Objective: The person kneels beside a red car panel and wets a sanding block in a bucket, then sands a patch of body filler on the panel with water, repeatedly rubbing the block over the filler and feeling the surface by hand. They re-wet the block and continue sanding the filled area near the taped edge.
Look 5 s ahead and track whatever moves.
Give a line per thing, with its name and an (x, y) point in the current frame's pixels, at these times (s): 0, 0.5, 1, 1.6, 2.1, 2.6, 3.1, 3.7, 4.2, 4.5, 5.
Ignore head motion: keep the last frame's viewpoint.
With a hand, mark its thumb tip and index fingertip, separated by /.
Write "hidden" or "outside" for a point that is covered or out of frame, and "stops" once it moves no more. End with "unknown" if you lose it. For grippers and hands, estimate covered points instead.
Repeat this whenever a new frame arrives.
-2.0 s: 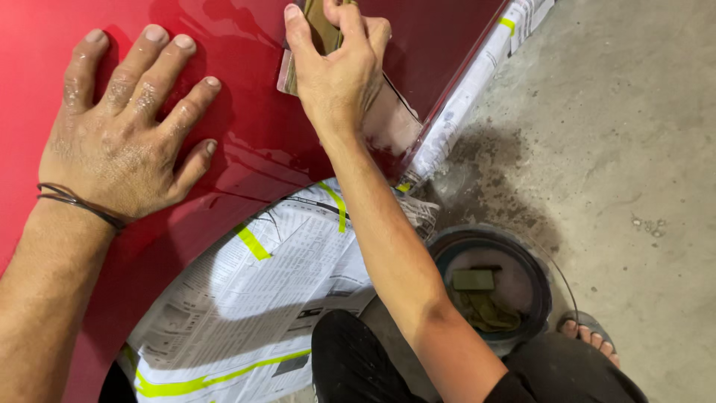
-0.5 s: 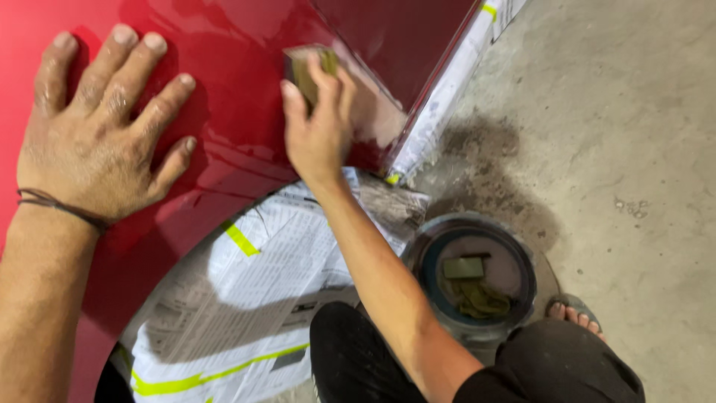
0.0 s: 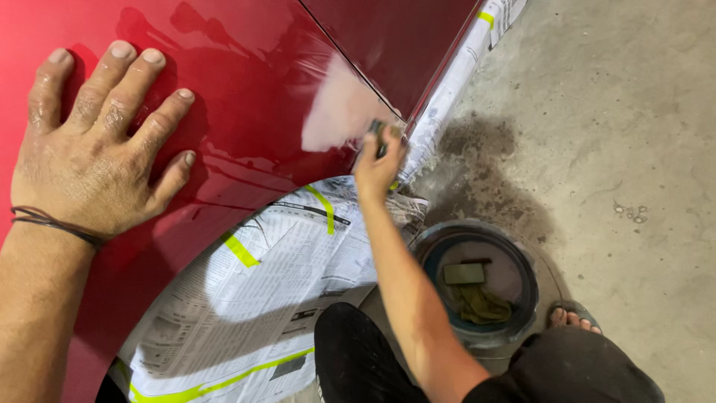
sanding block with sandpaper and olive cloth: (379, 139) (388, 128) (375, 158) (382, 149) (362, 148) (355, 151) (350, 156) (338, 127) (348, 97) (319, 147) (345, 112)
right hand: (370, 119)/(388, 112) (378, 114)/(391, 116) (372, 133)/(388, 129) (365, 133)/(377, 137) (347, 142)/(364, 139) (342, 147)/(357, 136) (337, 152)/(351, 135) (351, 150)/(348, 142) (332, 124)/(337, 102) (310, 154)/(318, 126) (319, 138)/(334, 115)

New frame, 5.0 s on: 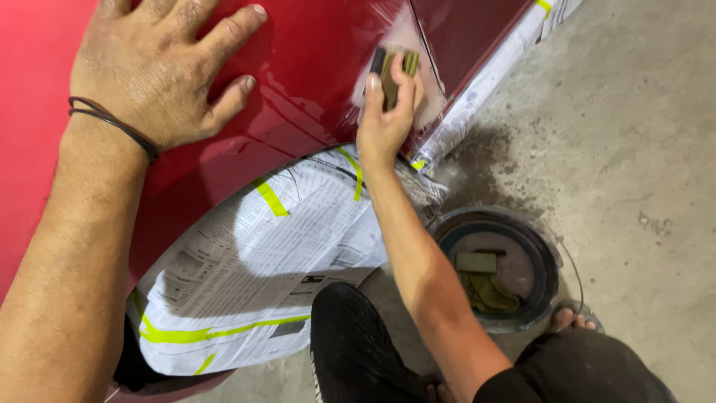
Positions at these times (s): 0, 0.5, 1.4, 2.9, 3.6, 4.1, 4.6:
sanding block with sandpaper and olive cloth: (393, 74) (374, 103) (377, 94) (361, 110) (394, 52) (408, 57) (423, 76)
right hand: (361, 97)/(381, 76) (353, 104)/(375, 83) (362, 88)/(383, 67) (352, 104)/(371, 75) (379, 63)/(400, 31) (401, 64)/(422, 38) (398, 77)/(420, 64)

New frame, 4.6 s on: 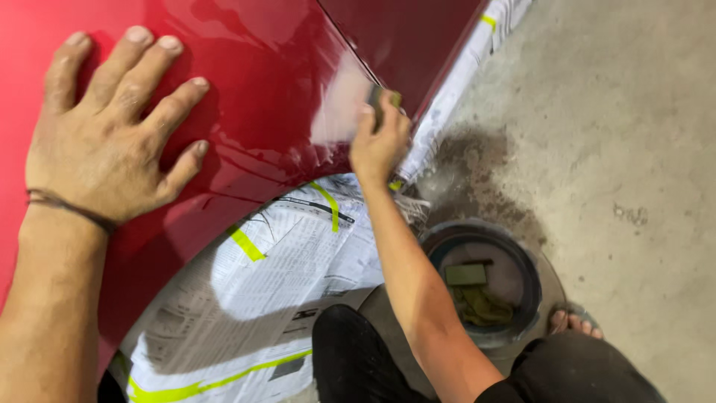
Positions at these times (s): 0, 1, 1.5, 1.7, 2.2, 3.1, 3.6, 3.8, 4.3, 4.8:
sanding block with sandpaper and olive cloth: (381, 107) (352, 133) (353, 136) (371, 96) (345, 135) (328, 134) (339, 100) (293, 159) (298, 136) (356, 103)
right hand: (358, 112)/(377, 96) (343, 124)/(363, 100) (341, 130)/(358, 108) (347, 122)/(364, 99) (344, 127)/(355, 101) (315, 152)/(326, 123) (318, 137)/(334, 110) (291, 173)/(304, 148) (295, 150)/(313, 129) (332, 120)/(351, 101)

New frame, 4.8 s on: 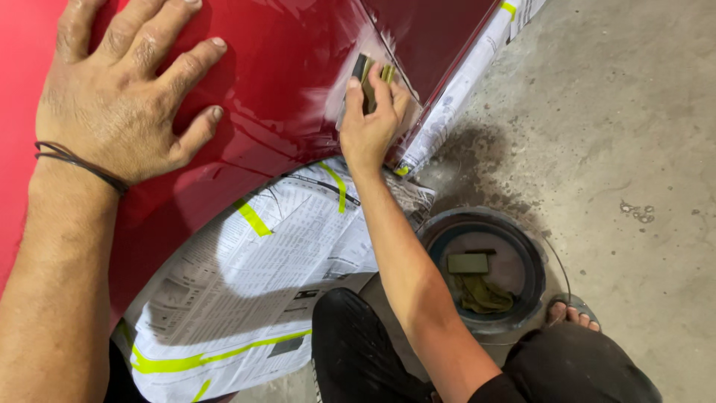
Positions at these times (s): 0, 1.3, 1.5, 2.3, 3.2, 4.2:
sanding block with sandpaper and olive cloth: (371, 82) (338, 128) (368, 67) (402, 107) (405, 113) (379, 140)
right hand: (346, 98)/(366, 80) (328, 117)/(349, 90) (340, 82)/(363, 60) (392, 80)/(408, 78) (389, 95)/(406, 90) (379, 115)/(397, 112)

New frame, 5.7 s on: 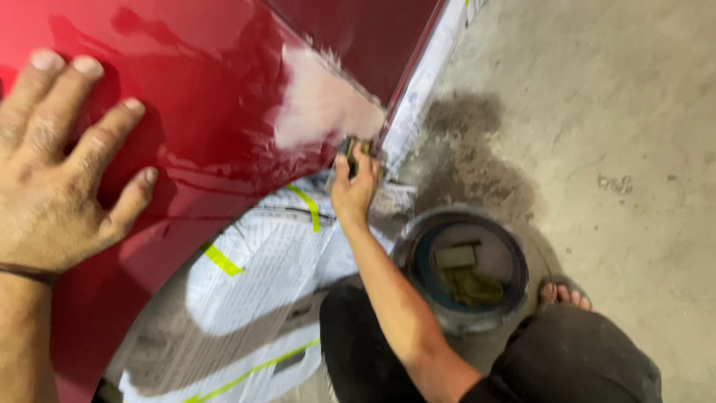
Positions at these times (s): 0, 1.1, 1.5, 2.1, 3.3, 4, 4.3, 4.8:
sanding block with sandpaper and olive cloth: (355, 157) (360, 154) (354, 152) (370, 124) (362, 153) (369, 141) (380, 125) (357, 115)
right hand: (346, 135)/(362, 123) (360, 128)/(371, 127) (355, 122)/(366, 118) (355, 117)/(365, 113) (358, 126)/(375, 115) (359, 123)/(378, 110) (366, 123)/(382, 115) (353, 104)/(371, 92)

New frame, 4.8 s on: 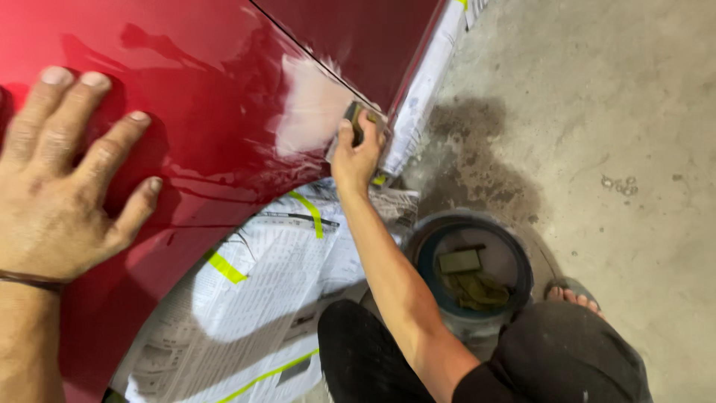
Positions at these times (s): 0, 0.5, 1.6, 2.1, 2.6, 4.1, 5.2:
sanding block with sandpaper and olive cloth: (358, 123) (374, 127) (320, 151) (335, 109) (318, 131) (299, 151) (321, 73)
left hand: (148, 177)/(133, 128) (151, 179)/(135, 128) (133, 187)/(119, 137) (143, 185)/(130, 134) (155, 179)/(135, 131) (158, 171)/(138, 119) (161, 174)/(139, 126)
right hand: (354, 112)/(372, 101) (361, 115)/(377, 104) (307, 149)/(325, 130) (316, 129)/(331, 114) (316, 138)/(320, 111) (297, 156)/(308, 138) (307, 106)/(318, 82)

